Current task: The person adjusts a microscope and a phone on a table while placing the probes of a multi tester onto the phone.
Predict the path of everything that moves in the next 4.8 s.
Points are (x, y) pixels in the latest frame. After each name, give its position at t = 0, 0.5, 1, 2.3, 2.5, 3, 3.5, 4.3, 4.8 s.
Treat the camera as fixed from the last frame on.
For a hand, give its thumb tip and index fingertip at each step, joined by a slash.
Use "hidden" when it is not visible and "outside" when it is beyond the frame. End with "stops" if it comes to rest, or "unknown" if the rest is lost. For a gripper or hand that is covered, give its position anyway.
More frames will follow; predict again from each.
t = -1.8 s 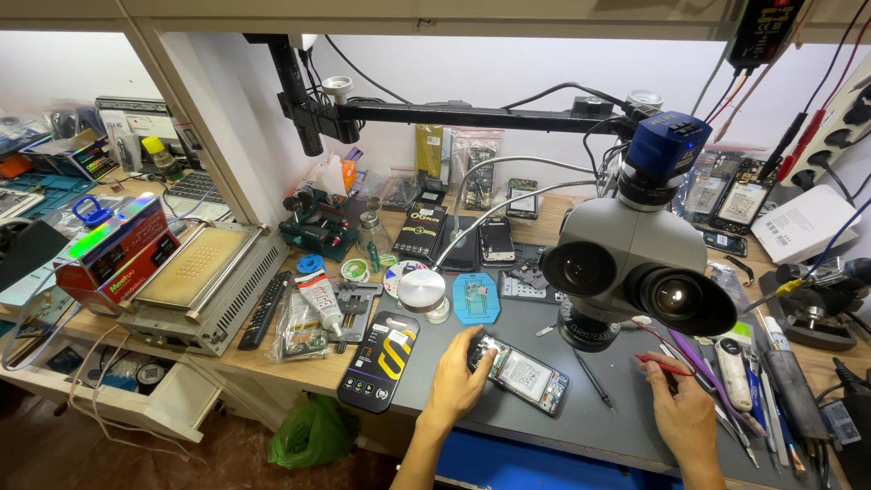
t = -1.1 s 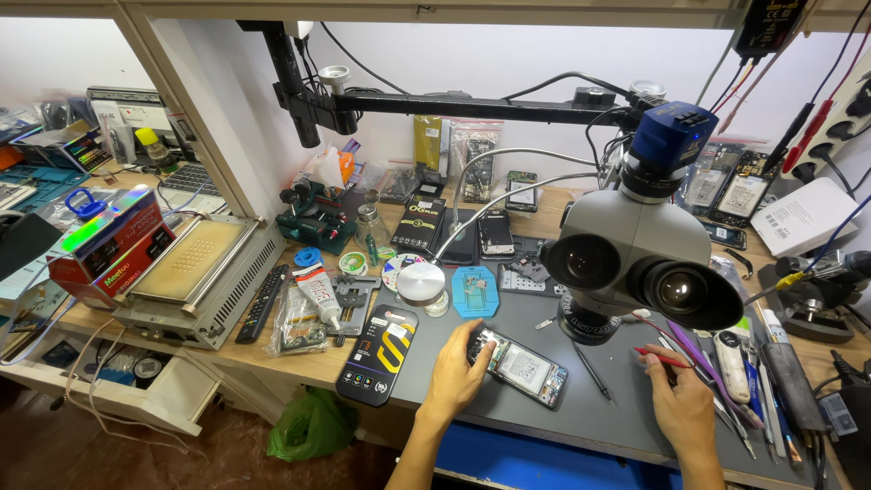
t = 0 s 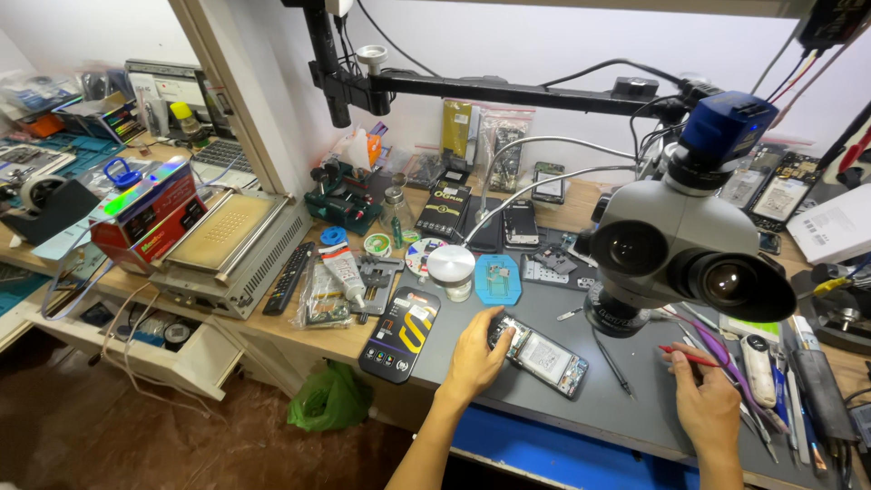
red multimeter probe: (690, 357) (690, 357) (688, 357) (694, 353) (680, 358) (643, 356) hidden hidden hidden
left hand: (509, 328)/(503, 309) (515, 333)/(506, 309) (514, 335)/(505, 312) (522, 339)/(510, 313) stops
right hand: (679, 356)/(673, 350) (681, 355)/(673, 351) (680, 353)/(670, 359) (686, 354)/(675, 358) (675, 359)/(674, 352) (637, 358)/(640, 354) (677, 347)/(687, 350) (667, 316)/(671, 323) (671, 319)/(672, 326)

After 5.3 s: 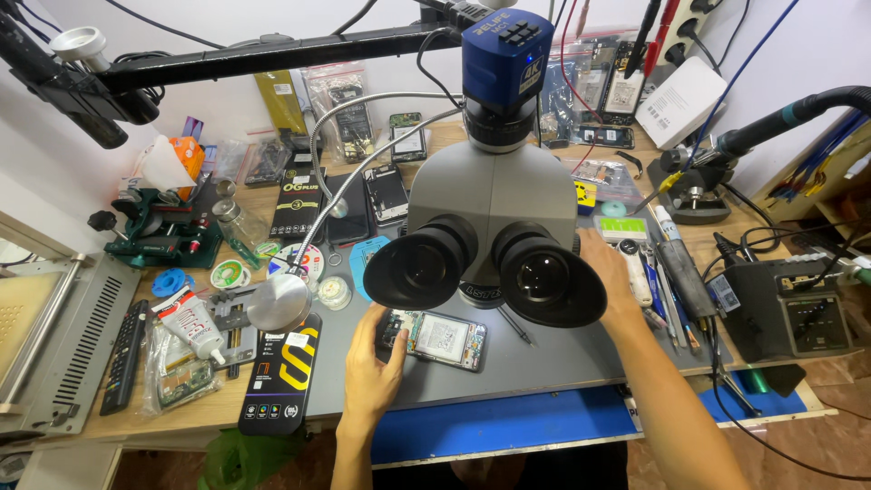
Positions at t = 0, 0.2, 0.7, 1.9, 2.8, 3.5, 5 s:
opened smartphone: (433, 338) (435, 336) (441, 340) (414, 331) stops
red multimeter probe: hidden (585, 258) hidden (531, 312) (526, 321) (519, 324) (513, 330)
black multimeter probe: (514, 325) (514, 325) hidden (429, 328) (440, 353) (437, 342) (436, 349)
left hand: (402, 331)/(388, 303) (401, 330)/(390, 304) (456, 368)/(453, 312) (447, 325)/(441, 306) (451, 339)/(450, 326) (454, 337)/(455, 329) (452, 339)/(448, 329)
right hand: (565, 254)/(574, 237) (578, 267)/(580, 257) (523, 319)/(535, 317) (507, 312)/(502, 305) (504, 325)/(494, 315) (505, 325)/(497, 321) (496, 333)/(491, 330)

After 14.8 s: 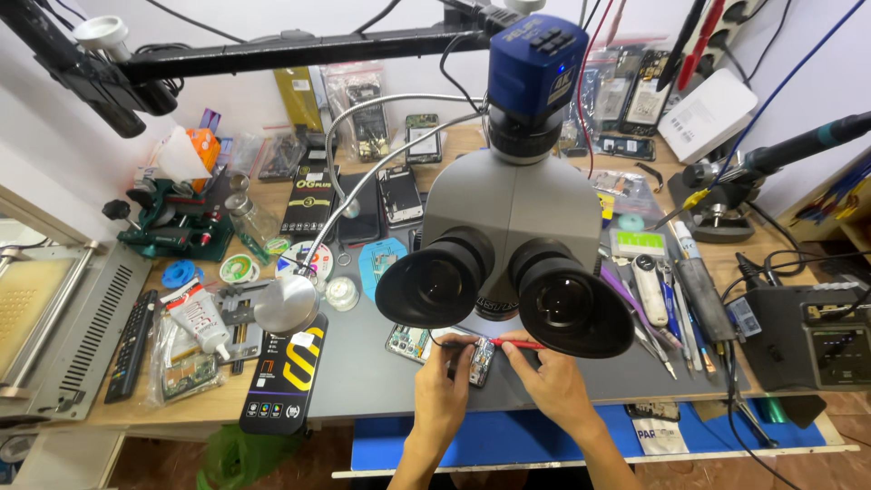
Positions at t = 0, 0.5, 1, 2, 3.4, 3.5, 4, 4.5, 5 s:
red multimeter probe: (521, 344) (523, 345) (522, 345) hidden (786, 297) (708, 278) (553, 161) hidden hidden
black multimeter probe: (453, 358) (454, 357) (453, 359) (456, 359) (659, 391) (623, 365) (588, 327) (612, 318) hidden
left hand: (470, 351)/(472, 343) (470, 351)/(471, 343) (470, 351)/(471, 344) (470, 354)/(473, 342) (650, 419)/(677, 382) (624, 390)/(642, 352) (586, 338)/(594, 313) (600, 329)/(607, 311) outside
right hand: (509, 346)/(501, 340) (508, 346)/(500, 341) (507, 348)/(498, 342) (562, 185)/(573, 149) (838, 313)/(797, 302) (713, 279)/(693, 266) (542, 175)/(538, 151) (600, 140)/(588, 148) (678, 339)/(666, 297)

